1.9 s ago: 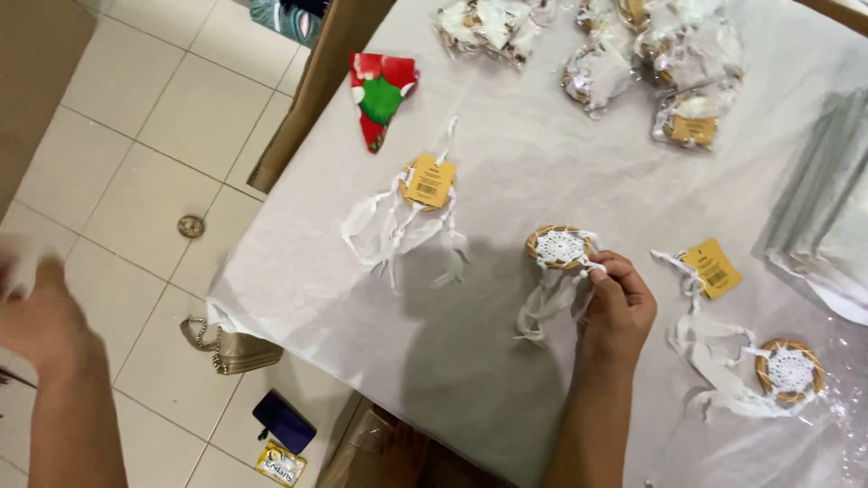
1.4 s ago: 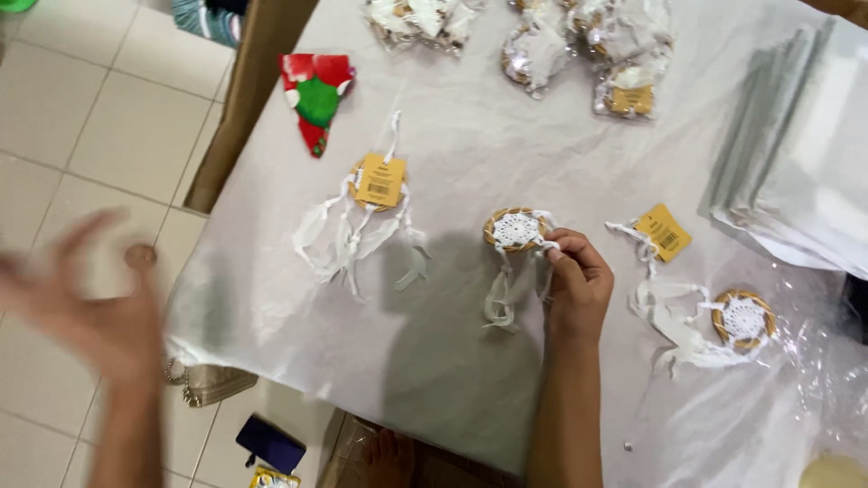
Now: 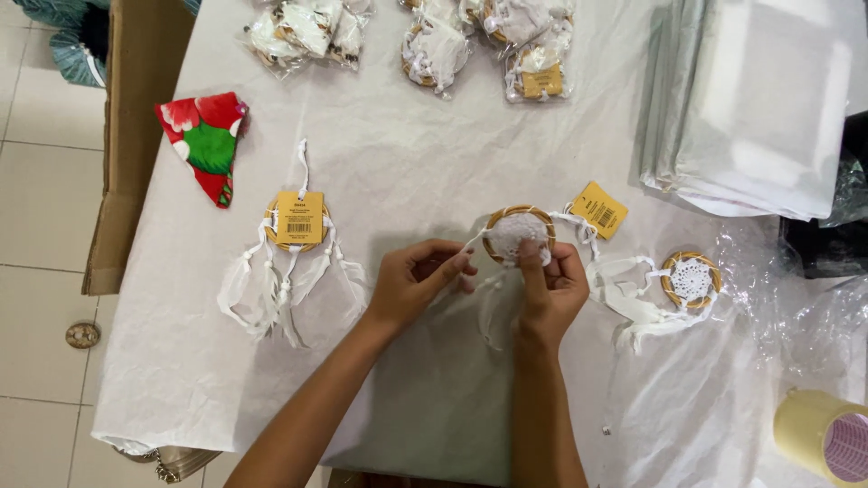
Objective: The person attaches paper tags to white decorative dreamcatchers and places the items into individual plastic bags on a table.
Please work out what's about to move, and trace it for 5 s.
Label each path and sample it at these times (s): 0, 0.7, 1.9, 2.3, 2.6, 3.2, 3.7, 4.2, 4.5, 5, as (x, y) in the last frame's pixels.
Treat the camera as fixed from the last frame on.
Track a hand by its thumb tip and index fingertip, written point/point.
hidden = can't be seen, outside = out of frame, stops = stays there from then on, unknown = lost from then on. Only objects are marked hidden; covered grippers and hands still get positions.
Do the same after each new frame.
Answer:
white dreamcatcher with wicker hoop and feathers: (518, 239) (486, 248) (470, 230) (473, 250) (483, 247) (491, 240) (513, 234) (510, 233) (495, 235) (492, 238)
left hand: (472, 257)/(473, 251) (476, 235)/(470, 229) (460, 212)/(453, 219) (463, 230)/(457, 228) (487, 281)/(486, 247) (490, 293)/(472, 319) (468, 305)/(459, 335) (462, 371)/(440, 381) (429, 253)/(427, 233) (459, 259)/(453, 259)
right hand: (527, 239)/(533, 249) (492, 251)/(497, 255) (486, 252)/(471, 288) (514, 259)/(497, 231) (512, 247)/(504, 246) (523, 246)/(518, 243) (544, 243)/(536, 245) (539, 240)/(533, 244) (529, 242)/(522, 247) (524, 241)/(518, 245)

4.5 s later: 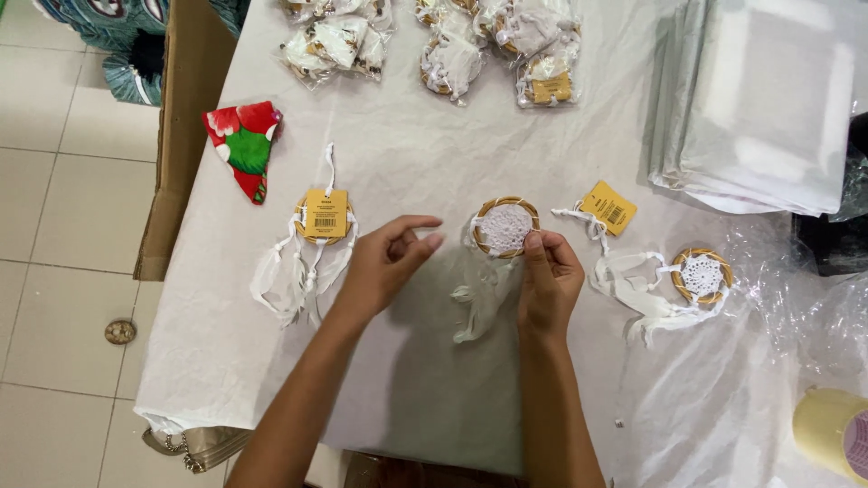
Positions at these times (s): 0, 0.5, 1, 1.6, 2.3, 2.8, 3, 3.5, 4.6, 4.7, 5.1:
white dreamcatcher with wicker hoop and feathers: (505, 229) (502, 232) (493, 232) (484, 229) (481, 226) (485, 225) (485, 229) (488, 226) (479, 227) (480, 225) (487, 244)
yellow paper barcode tag: (609, 209) (609, 209) (609, 209) (609, 209) (609, 209) (609, 209) (609, 209) (609, 209) (624, 214) (590, 226) (505, 232)
white string loop: (570, 213) (570, 213) (570, 213) (570, 213) (581, 216) (642, 203) (669, 189) (588, 297) hidden hidden hidden
left hand: (442, 243)/(441, 226) (470, 250)/(464, 250) (478, 239)/(472, 237) (472, 236)/(461, 239) (459, 243)/(449, 233) (451, 244)/(452, 237) (453, 246)/(454, 239) (522, 318)/(525, 325) (475, 232)/(464, 195) (482, 230)/(467, 190) (485, 231)/(471, 227)
right hand: (537, 234)/(530, 240) (532, 234)/(526, 238) (518, 233)/(514, 234) (597, 230)/(632, 218) (599, 229)/(609, 220) (635, 218)/(638, 211) (672, 208)/(667, 199) (593, 300)/(596, 284) (645, 233)/(644, 233) (611, 247)/(605, 249) (520, 253)/(527, 256)

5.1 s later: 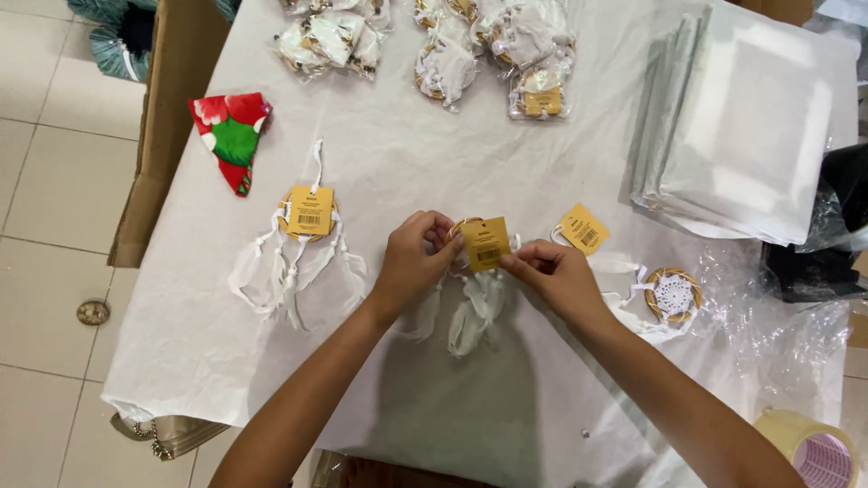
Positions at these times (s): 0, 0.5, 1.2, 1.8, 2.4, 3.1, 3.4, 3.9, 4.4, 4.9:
yellow paper barcode tag: (486, 243) (474, 251) (462, 252) stops
white string loop: hidden (507, 243) (524, 299) (524, 301) (521, 304) (509, 308) (512, 306) (525, 311) (535, 318) (515, 281)
left hand: (467, 239)/(453, 234) (463, 244)/(458, 233) (516, 309)/(521, 317) (498, 311)/(510, 332) (495, 320)/(504, 339) (497, 316)/(506, 344) (500, 317)/(515, 338) (513, 331)/(516, 353) (506, 328)/(518, 318) (458, 249)/(437, 214)
right hand: (499, 264)/(506, 267) (499, 260)/(499, 266) (548, 294)/(523, 271) (565, 284)/(548, 264) (545, 300)/(550, 283) (540, 304)/(529, 284) (538, 304)/(534, 286) (514, 309)/(509, 320) (551, 288)/(537, 274) (515, 291)/(517, 268)

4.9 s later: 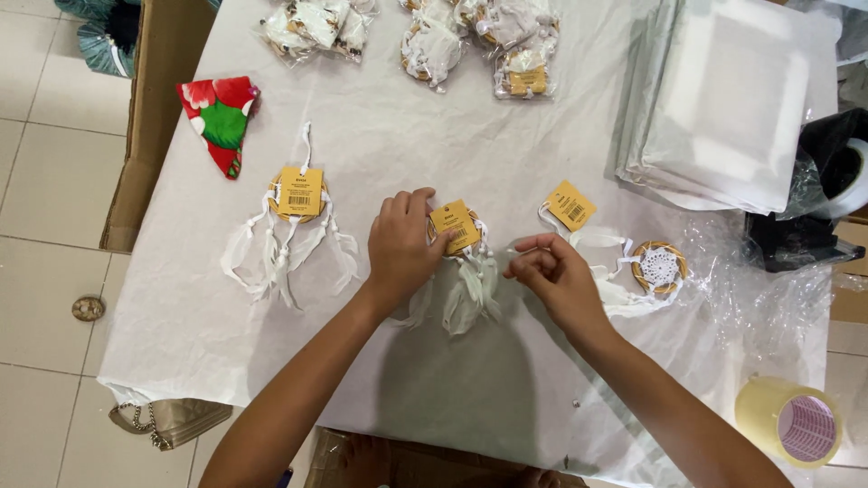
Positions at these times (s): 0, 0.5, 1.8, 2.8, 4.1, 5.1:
white dreamcatcher with wicker hoop and feathers: (458, 240) (459, 239) (470, 254) (480, 271) (486, 270) (486, 267)
yellow paper barcode tag: (456, 226) (455, 225) (472, 245) (480, 262) stops
white string loop: (507, 255) (487, 234) (487, 234) (479, 246) (488, 247) hidden
left hand: (451, 227)/(429, 193) (447, 226)/(436, 201) (460, 240)/(456, 220) (480, 258)/(473, 242) (483, 268)/(478, 255) (479, 264)/(474, 255)
right hand: (507, 264)/(509, 243) (489, 236)/(494, 230) (490, 238)/(492, 229) (481, 253)/(479, 247) (474, 259)/(493, 252) (487, 266)/(480, 263)

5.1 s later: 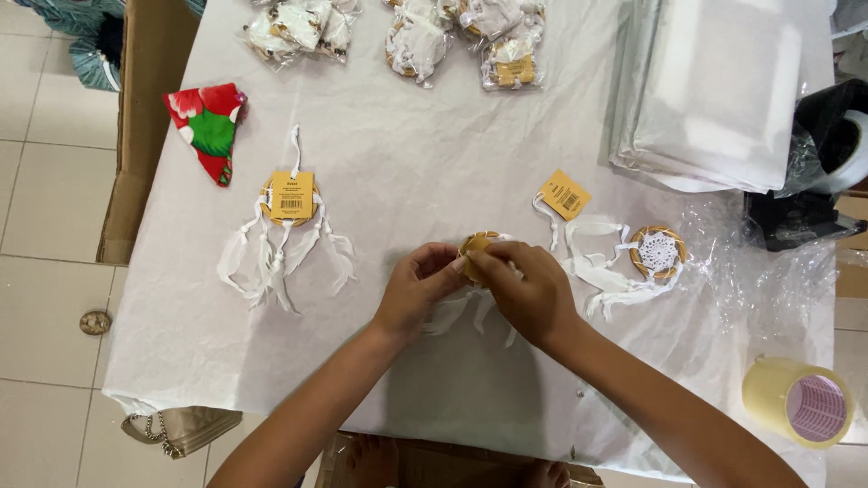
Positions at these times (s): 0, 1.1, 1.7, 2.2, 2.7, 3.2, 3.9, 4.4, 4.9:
white dreamcatcher with wicker hoop and feathers: (479, 260) (479, 278) (482, 266) (489, 269) (490, 270) (488, 274) (484, 280) (484, 276) (483, 272)
yellow paper barcode tag: (477, 253) (486, 280) (487, 270) (493, 273) (494, 274) (490, 277) (485, 275) (488, 273) hidden
left hand: (473, 257)/(469, 249) (480, 265)/(481, 255) (473, 263)/(472, 261) (476, 269)/(466, 248) (479, 276)/(472, 253) (477, 274)/(474, 259) (444, 258)/(459, 256) (468, 269)/(466, 259) (453, 262)/(463, 261)
right hand: (482, 259)/(474, 257) (481, 269)/(481, 259) (481, 263)/(488, 248) (487, 266)/(492, 252) (491, 267)/(493, 255) (489, 273)/(489, 260) (490, 280)/(488, 268) (493, 276)/(488, 265) (503, 271)/(498, 259)

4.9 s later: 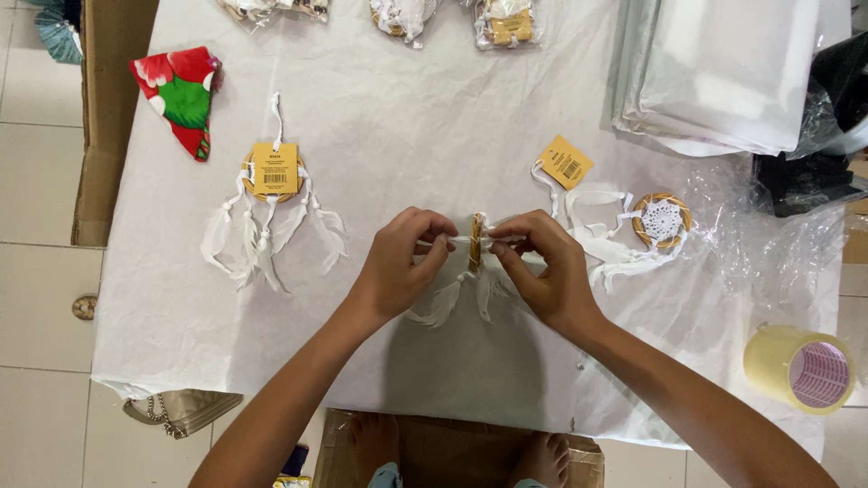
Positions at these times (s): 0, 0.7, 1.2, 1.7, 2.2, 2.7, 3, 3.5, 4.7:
white dreamcatcher with wicker hoop and feathers: (476, 245) (478, 242) (475, 242) (478, 243) (478, 248) (474, 252) (479, 251) (480, 250) (485, 265)
white string loop: (464, 240) (466, 240) (465, 237) (483, 238) (488, 242) (485, 233) (494, 235) (487, 241) (489, 254)
left hand: (444, 236)/(454, 235) (455, 241)/(466, 230) (462, 245)/(468, 230) (471, 238)/(474, 228) (487, 237)/(480, 228) (480, 233)/(474, 218) (480, 233)/(476, 218) (478, 241)/(486, 225) (486, 264)/(492, 242)

